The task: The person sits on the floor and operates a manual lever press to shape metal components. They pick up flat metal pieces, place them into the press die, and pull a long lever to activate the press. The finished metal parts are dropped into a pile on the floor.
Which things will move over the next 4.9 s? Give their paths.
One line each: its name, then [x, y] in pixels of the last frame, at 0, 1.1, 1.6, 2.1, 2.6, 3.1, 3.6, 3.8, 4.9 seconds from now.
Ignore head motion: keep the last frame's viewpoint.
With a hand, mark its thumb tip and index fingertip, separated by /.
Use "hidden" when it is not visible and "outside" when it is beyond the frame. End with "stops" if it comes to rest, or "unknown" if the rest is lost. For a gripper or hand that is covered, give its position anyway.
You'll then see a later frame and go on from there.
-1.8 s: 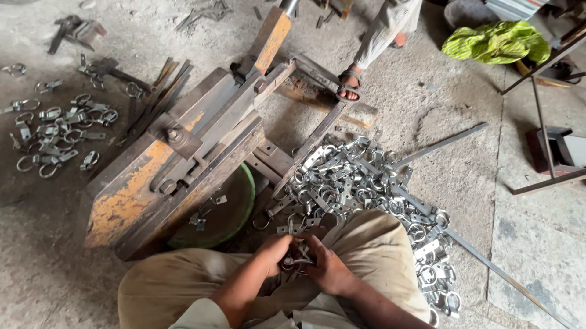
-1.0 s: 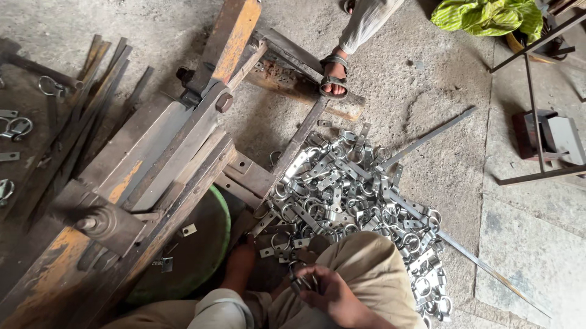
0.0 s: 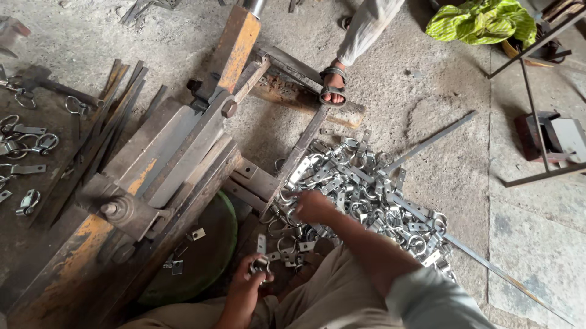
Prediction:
bunch of metal ring latches: [260, 268] [263, 278] [282, 259] [268, 247] [268, 242] [265, 244] [270, 249] [266, 253] [230, 297]
left hand: [264, 269]/[263, 254] [275, 282]/[273, 267] [277, 261]/[282, 245] [245, 262]/[267, 239] [255, 249]/[269, 235] [253, 248]/[267, 239] [260, 251]/[272, 243] [258, 253]/[269, 245] [226, 295]/[237, 278]
right hand: [295, 220]/[288, 200] [310, 204]/[298, 194] [288, 229]/[272, 204] [317, 250]/[309, 215] [379, 208]/[402, 198] [396, 226]/[403, 211] [394, 236]/[405, 218] [393, 236]/[400, 216] [285, 312]/[274, 284]

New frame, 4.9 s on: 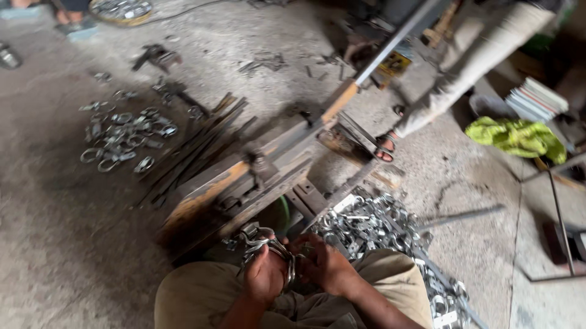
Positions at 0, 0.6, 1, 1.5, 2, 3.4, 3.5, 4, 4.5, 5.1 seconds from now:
bunch of metal ring latches: [266, 249] [193, 251] [185, 246] [191, 243] [187, 237] [184, 241] [185, 242] [185, 243] [182, 245] [180, 245]
metal latch plate with ring: [307, 251] [319, 198] [254, 213] [252, 199] [247, 203] [237, 212] [237, 212] [235, 210] [234, 210] [251, 196]
left hand: [263, 245]/[272, 237] [194, 207]/[209, 218] [190, 206]/[196, 222] [197, 206]/[203, 215] [198, 208]/[201, 217] [198, 210]/[204, 220] [198, 211]/[203, 220] [197, 211]/[203, 216] stops
right hand: [304, 261]/[299, 243] [315, 197]/[321, 178] [258, 228]/[266, 210] [252, 219]/[260, 195] [249, 223]/[257, 202] [239, 231]/[241, 208] [238, 231]/[239, 208] [236, 227]/[238, 208] [236, 231]/[241, 211] [250, 215]/[263, 197]

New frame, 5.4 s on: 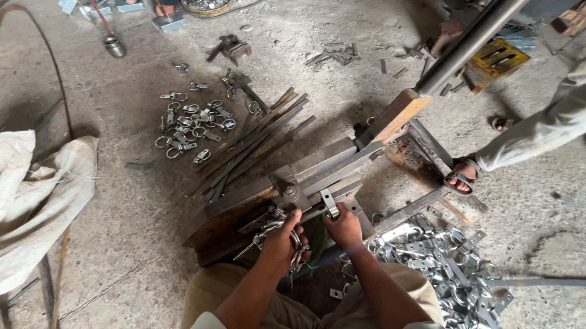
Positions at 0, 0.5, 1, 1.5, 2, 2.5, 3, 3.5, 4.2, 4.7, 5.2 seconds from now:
bunch of metal ring latches: [279, 236] [282, 234] [282, 235] [279, 235] [272, 238] [282, 246] [304, 272] [277, 265] [277, 238] stops
metal latch plate with ring: [330, 205] [318, 216] [321, 214] [322, 213] [361, 224] [251, 153] [135, 215] stops
metal latch plate with ring: hidden hidden hidden hidden hidden hidden [325, 261] [344, 218] [321, 221] [319, 222] [334, 211]
left hand: [297, 213]/[298, 218] [301, 215]/[303, 224] [301, 215]/[304, 225] [299, 213]/[302, 219] [294, 214]/[298, 221] [304, 218]/[310, 222] [325, 272]/[329, 294] [284, 235]/[293, 248] [293, 208]/[281, 223] [295, 209]/[290, 220] [293, 209]/[290, 219]
right hand: [324, 217]/[335, 204] [311, 224]/[322, 209] [310, 222]/[322, 205] [313, 223]/[323, 205] [355, 216]/[357, 219] [345, 198]/[342, 202] [316, 254]/[309, 270] [334, 241]/[342, 230] [319, 237]/[326, 218] [314, 241]/[320, 219] [329, 233]/[345, 215]

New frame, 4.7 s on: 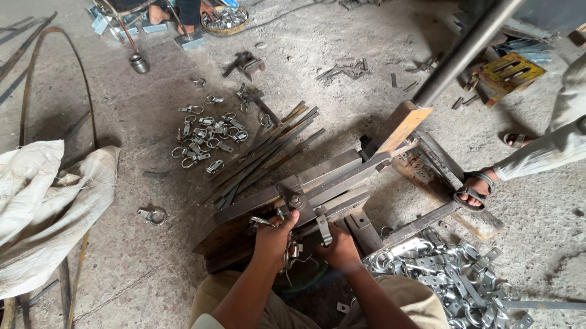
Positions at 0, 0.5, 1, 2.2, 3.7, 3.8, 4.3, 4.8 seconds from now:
metal latch plate with ring: [324, 228] [339, 218] [337, 215] [328, 224] [182, 173] stops
metal latch plate with ring: hidden hidden hidden hidden [345, 225] [345, 225] [333, 224] [326, 228]
left hand: [297, 212]/[293, 222] [296, 212]/[293, 222] [296, 212]/[290, 220] [294, 213]/[289, 223] [295, 215]/[303, 234] [295, 215]/[300, 234] stops
right hand: [317, 245]/[323, 224] [333, 238]/[349, 221] [329, 228]/[340, 215] [322, 235]/[332, 221] [330, 244]/[339, 226] [336, 248]/[357, 219] [332, 245]/[342, 224] [325, 249]/[333, 227]

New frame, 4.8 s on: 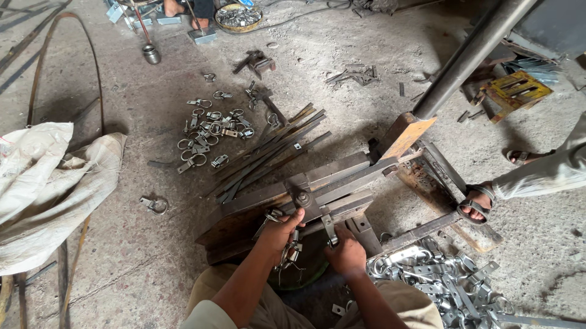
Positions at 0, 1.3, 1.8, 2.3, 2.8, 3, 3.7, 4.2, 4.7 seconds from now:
bunch of metal ring latches: [287, 241] [284, 243] [287, 242] [284, 243] [286, 251] [291, 264] [301, 281] [288, 247] [289, 251]
metal latch plate with ring: [329, 227] [339, 216] [330, 224] [328, 222] [405, 202] [310, 72] hidden hidden hidden
metal latch plate with ring: hidden hidden hidden hidden hidden hidden [355, 233] [345, 220] [330, 231]
left hand: [302, 211]/[302, 228] [299, 211]/[298, 228] [302, 211]/[301, 228] [300, 212]/[299, 229] [306, 214]/[308, 231] [321, 239]/[317, 248] [319, 241]/[322, 254] [305, 213]/[305, 221] [306, 215]/[304, 224]
right hand: [326, 247]/[336, 226] [332, 229]/[344, 215] [323, 233]/[334, 217] [323, 234]/[334, 218] [399, 203]/[400, 194] [367, 185]/[378, 173] [347, 245]/[356, 229] [337, 243]/[350, 222] [323, 249]/[334, 227]

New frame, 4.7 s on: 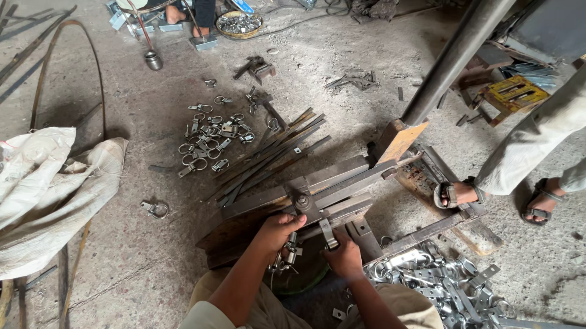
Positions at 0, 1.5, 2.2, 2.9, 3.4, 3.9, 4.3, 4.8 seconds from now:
metal latch plate with ring: [329, 234] [342, 220] [327, 227] [331, 227] [396, 170] [226, 105] hidden hidden
metal latch plate with ring: hidden hidden hidden hidden hidden [301, 251] [349, 240] [342, 225]
right hand: [321, 252]/[333, 230] [335, 233]/[346, 219] [319, 237]/[331, 220] [323, 237]/[334, 222] [393, 194]/[396, 185] [323, 231]/[303, 244] [337, 252]/[354, 235] [335, 246]/[349, 229]

